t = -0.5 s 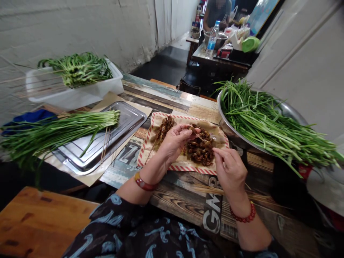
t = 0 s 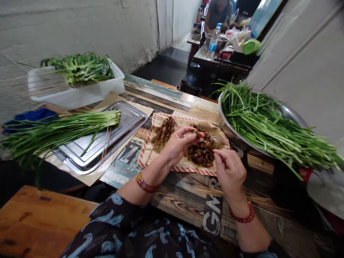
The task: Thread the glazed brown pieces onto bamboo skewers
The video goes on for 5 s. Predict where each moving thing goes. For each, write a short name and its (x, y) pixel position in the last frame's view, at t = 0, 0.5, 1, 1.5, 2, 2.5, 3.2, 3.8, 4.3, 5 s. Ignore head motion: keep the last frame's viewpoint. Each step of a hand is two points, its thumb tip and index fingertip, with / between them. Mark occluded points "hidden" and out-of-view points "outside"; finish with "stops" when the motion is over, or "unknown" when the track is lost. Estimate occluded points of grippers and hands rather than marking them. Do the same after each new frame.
bamboo skewer with glazed pieces: (213, 150) (212, 150) (212, 151) (212, 152) (210, 151) (210, 150) (208, 151) (210, 149) (206, 147) (206, 149)
glazed brown piece: (198, 133) (198, 133) (199, 134) (201, 136) (200, 135) (202, 137) (200, 138) (208, 146) hidden hidden
left hand: (199, 135)/(195, 131) (199, 135)/(197, 132) (199, 134)/(201, 133) (201, 137)/(203, 135) (199, 133)/(201, 130) (205, 141)/(208, 133) (200, 137)/(203, 136) (210, 148)/(212, 147) (193, 129)/(198, 124) (194, 130)/(197, 130)
right hand: (217, 155)/(213, 152) (216, 155)/(211, 153) (215, 155)/(212, 154) (215, 155)/(214, 155) (212, 155)/(211, 154) stops

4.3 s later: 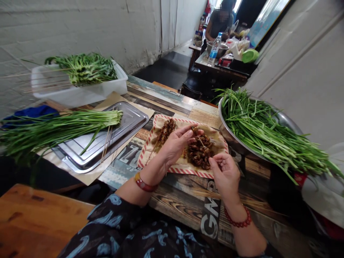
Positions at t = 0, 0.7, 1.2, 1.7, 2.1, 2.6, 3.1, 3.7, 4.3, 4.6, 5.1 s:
bamboo skewer with glazed pieces: (206, 150) (206, 151) (209, 153) (218, 149) (218, 149) (217, 150) (212, 149) (211, 149) (211, 150) stops
glazed brown piece: hidden hidden hidden hidden hidden (195, 134) (189, 128) (188, 126) (192, 130) (193, 134) (195, 136)
left hand: (195, 132)/(199, 126) (195, 132)/(198, 132) (202, 140)/(205, 138) (198, 142)/(198, 141) (195, 149)/(194, 147) (196, 137)/(194, 133) (190, 131)/(186, 127) (188, 128)/(184, 125) (191, 132)/(192, 125) (193, 137)/(194, 130) (195, 139)/(195, 132)
right hand: (211, 158)/(214, 159) (210, 158)/(213, 160) (211, 158)/(214, 159) (220, 156)/(220, 152) (220, 155)/(220, 152) (219, 156)/(219, 152) (215, 157)/(214, 154) stops

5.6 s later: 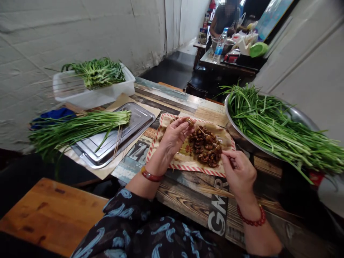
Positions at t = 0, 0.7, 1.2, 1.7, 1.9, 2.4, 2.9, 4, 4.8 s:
glazed brown piece: (190, 123) (191, 124) (192, 125) (193, 126) (193, 125) (195, 127) (195, 127) (197, 129) (198, 130)
left hand: (189, 123)/(188, 119) (191, 124)/(188, 119) (191, 127)/(190, 120) (193, 128)/(192, 121) (193, 126)/(189, 120) (195, 128)/(193, 123) (194, 127)/(193, 123) (197, 130)/(196, 126) (198, 130)/(198, 127)

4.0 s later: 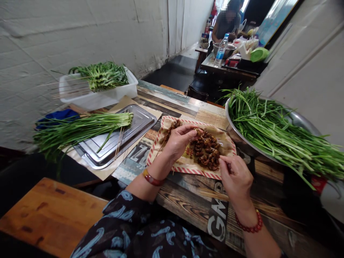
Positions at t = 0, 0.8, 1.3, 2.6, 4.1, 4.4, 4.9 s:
bamboo skewer with glazed pieces: (216, 154) (214, 153) (211, 150) (213, 150) (210, 150) stops
glazed brown piece: (198, 132) (199, 133) (194, 127) (198, 124) (190, 123) stops
left hand: (198, 132)/(197, 128) (199, 133)/(199, 130) (192, 125)/(193, 121) (212, 148)/(213, 135) (199, 131)/(196, 122) (203, 135)/(199, 126) (188, 123)/(184, 115)

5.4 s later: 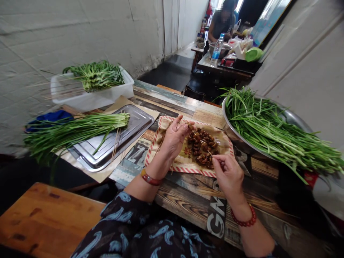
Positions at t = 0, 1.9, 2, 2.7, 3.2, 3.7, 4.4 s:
bamboo skewer with glazed pieces: (207, 150) (176, 141) stops
bare bamboo skewer: hidden hidden hidden hidden (244, 195) (227, 183) (223, 183)
left hand: (190, 125)/(184, 117) (203, 172)/(204, 136) (199, 153)/(197, 126) (204, 141)/(203, 122) (212, 150)/(212, 130) (198, 143)/(205, 141) (195, 145)/(199, 141)
right hand: (215, 159)/(213, 160) (174, 150)/(174, 151) (190, 154)/(187, 153) (218, 196)/(216, 188) (224, 185)/(221, 185) (217, 178)/(215, 176) (218, 179)/(214, 177)

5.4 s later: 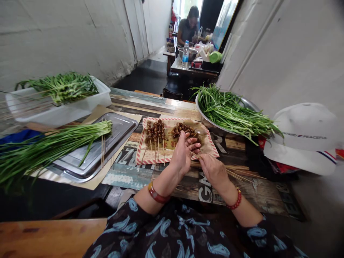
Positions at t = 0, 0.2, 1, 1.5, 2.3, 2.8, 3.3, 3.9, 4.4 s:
bare bamboo skewer: (203, 159) (204, 159) (182, 145) (191, 150) (197, 158) (210, 162) (211, 159) (216, 163) (214, 168)
left hand: (182, 131)/(191, 135) (180, 132)/(189, 134) (110, 119)/(140, 117) (134, 123)/(158, 120) (162, 127)/(181, 126) (147, 125)/(161, 124) (164, 128)/(165, 125) (179, 136)/(179, 130) (181, 136)/(181, 131)
right hand: (200, 159)/(199, 160) (200, 159)/(197, 159) (209, 164)/(208, 158) (209, 168)/(211, 164) (196, 163)/(194, 154) (212, 164)/(209, 163) (213, 162)/(210, 160) (214, 163)/(211, 163) (209, 169)/(205, 169)

